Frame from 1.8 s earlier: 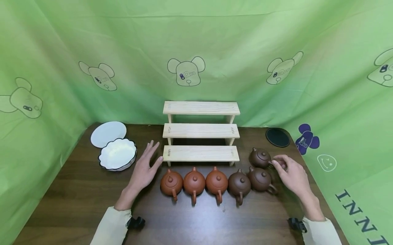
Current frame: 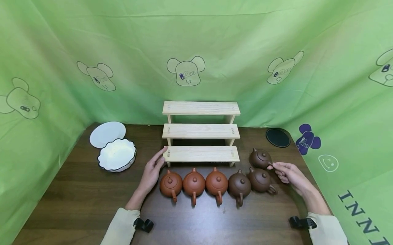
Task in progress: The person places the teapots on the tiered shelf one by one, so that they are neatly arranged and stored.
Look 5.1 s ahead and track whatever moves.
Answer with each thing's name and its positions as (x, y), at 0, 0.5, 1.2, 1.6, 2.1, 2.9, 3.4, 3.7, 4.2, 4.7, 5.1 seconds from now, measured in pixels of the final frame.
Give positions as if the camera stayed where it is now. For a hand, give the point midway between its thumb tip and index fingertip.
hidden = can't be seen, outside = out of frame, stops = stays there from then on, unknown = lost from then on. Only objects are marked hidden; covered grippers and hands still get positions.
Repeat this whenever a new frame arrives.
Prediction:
dark brown clay teapot: (260, 159) (260, 159) (269, 148) (267, 141) (251, 136) (219, 125) (205, 114) (198, 109) (189, 106) (189, 101) (190, 101)
right hand: (275, 168) (275, 169) (282, 160) (279, 153) (262, 147) (229, 134) (211, 121) (203, 115) (190, 112) (187, 106) (187, 106)

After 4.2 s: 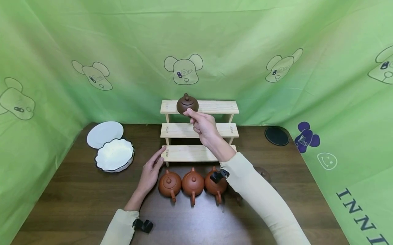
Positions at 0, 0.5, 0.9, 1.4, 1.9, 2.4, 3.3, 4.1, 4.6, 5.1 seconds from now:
right hand: (189, 111) (185, 105) (185, 105) (186, 106) (190, 107) (196, 108) (210, 117) (224, 134) (238, 143) (252, 158)

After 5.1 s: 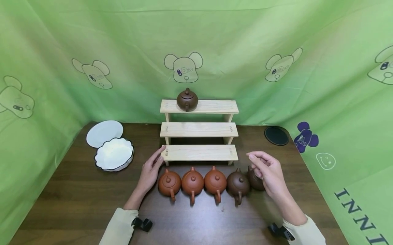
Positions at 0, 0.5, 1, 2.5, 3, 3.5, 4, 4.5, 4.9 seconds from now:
dark brown clay teapot: (255, 179) (255, 179) (255, 179) (258, 179) (258, 179) (259, 179) (257, 175) (257, 172) (259, 162)
right hand: (252, 156) (267, 167) (274, 178) (272, 190) (272, 191) (272, 191) (270, 189) (270, 185) (270, 178)

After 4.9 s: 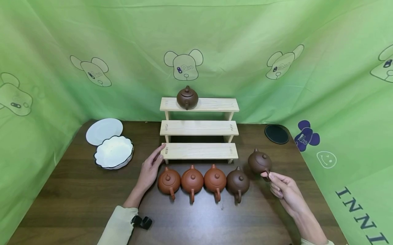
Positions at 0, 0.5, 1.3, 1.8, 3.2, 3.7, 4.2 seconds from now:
dark brown clay teapot: (260, 163) (253, 153) (241, 136) (239, 123) (223, 103) (220, 99) (220, 98)
right hand: (270, 177) (263, 168) (249, 148) (247, 133) (225, 109) (222, 105) (221, 104)

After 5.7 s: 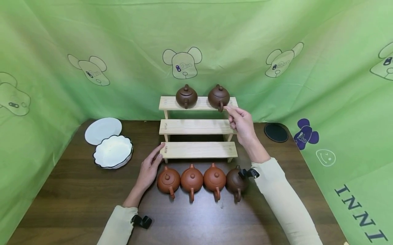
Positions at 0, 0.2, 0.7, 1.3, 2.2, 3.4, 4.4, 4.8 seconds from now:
right hand: (229, 106) (232, 110) (239, 122) (241, 138) (248, 162) (249, 184) (245, 201) (241, 200)

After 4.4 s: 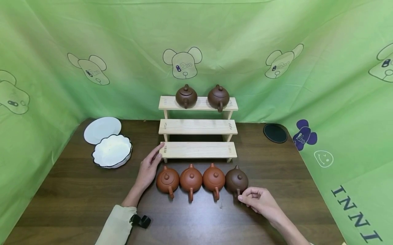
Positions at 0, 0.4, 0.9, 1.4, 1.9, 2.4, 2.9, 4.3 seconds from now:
dark brown clay teapot: (236, 181) (236, 180) (236, 181) (237, 180) (237, 180) (239, 179) (242, 174) (229, 154)
right hand: (244, 201) (241, 200) (235, 200) (238, 200) (240, 198) (242, 195) (245, 189) (230, 168)

